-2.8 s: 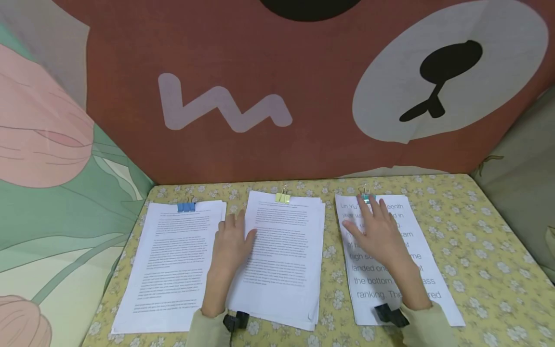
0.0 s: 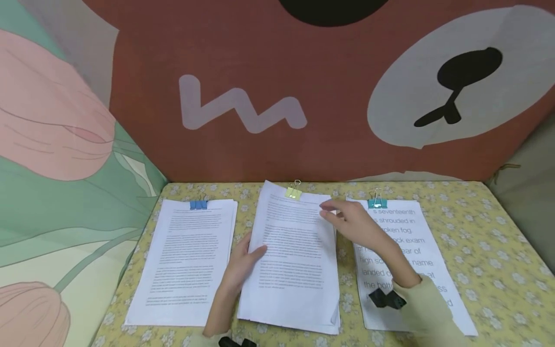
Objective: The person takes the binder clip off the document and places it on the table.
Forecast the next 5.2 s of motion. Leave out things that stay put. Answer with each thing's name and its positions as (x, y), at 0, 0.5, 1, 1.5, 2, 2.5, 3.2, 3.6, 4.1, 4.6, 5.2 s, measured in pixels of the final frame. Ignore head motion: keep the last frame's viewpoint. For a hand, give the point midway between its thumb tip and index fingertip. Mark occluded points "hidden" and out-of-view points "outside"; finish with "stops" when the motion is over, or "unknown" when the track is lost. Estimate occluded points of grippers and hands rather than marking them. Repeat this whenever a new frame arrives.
yellow binder clip: (294, 193) (300, 189) (303, 191) (305, 193) (307, 182) (327, 182) (340, 228) (338, 245) (333, 253) stops
small-print paper stack: (293, 256) (294, 255) (294, 257) (294, 259) (293, 258) (289, 258) (284, 253) (282, 252) stops
left hand: (266, 235) (268, 236) (266, 236) (268, 238) (267, 238) (264, 238) (260, 236) (257, 236) (254, 236) (249, 234) (241, 229)
right hand: (323, 209) (310, 175) (305, 179) (307, 182) (313, 172) (333, 170) (343, 214) (339, 229) (331, 239) (330, 244) (329, 245)

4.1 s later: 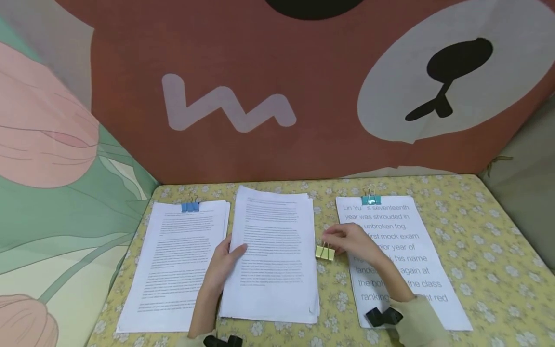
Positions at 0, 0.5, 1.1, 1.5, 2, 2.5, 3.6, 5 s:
left hand: (247, 237) (241, 235) (233, 231) (235, 228) (237, 227) (256, 220) (354, 230) (358, 243)
right hand: (324, 238) (322, 243) (322, 244) (323, 243) (329, 234) (353, 219) (415, 222) (426, 231)

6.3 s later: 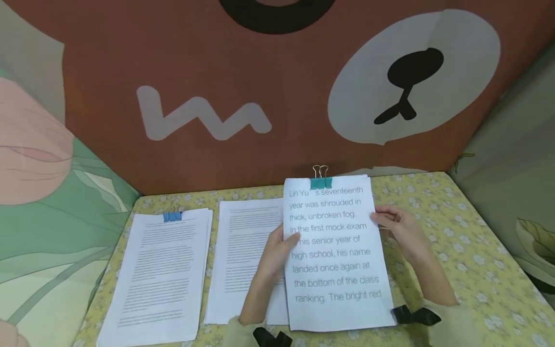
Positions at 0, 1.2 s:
right hand: (373, 211) (324, 175)

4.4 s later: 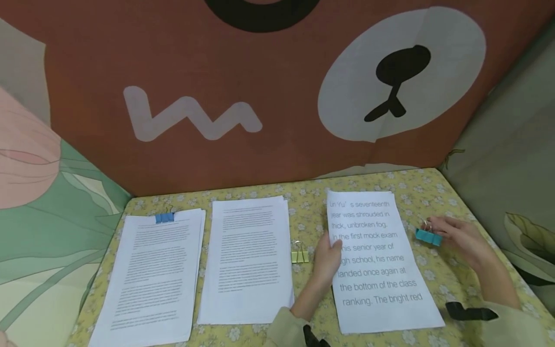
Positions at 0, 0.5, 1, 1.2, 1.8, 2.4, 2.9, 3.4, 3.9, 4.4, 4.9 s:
left hand: (343, 232) (339, 231) (336, 232) (332, 232) (291, 218) (180, 225) (138, 245) (137, 254) (120, 258) (110, 265) (120, 264)
right hand: (431, 219) (429, 227) (429, 223) (430, 222) (410, 193) (319, 180) (243, 212) (214, 239) (209, 248) (203, 251) (194, 268)

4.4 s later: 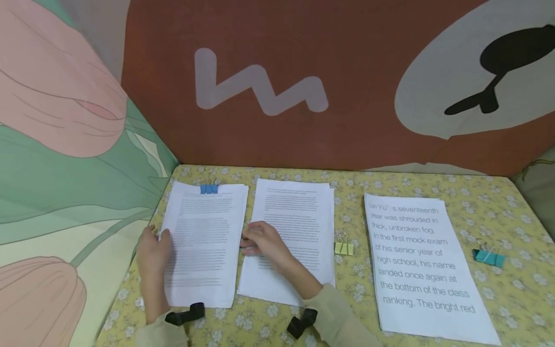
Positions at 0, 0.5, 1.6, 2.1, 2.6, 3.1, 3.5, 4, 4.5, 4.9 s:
blue binder clip: (209, 189) (213, 187) (231, 148) (275, 144) (303, 148) (304, 146) (306, 149) (315, 152) (326, 158) (331, 163)
small-print paper stack: (198, 243) (203, 241) (235, 216) (285, 214) (317, 217) (321, 213) (320, 218) (324, 222) (325, 229) (322, 233)
left hand: (159, 229) (168, 230) (196, 207) (246, 205) (284, 207) (293, 209) (290, 210) (295, 213) (298, 216) (299, 219)
right hand: (246, 230) (236, 245) (275, 211) (324, 207) (353, 211) (359, 208) (360, 209) (393, 182) (380, 145) (359, 150)

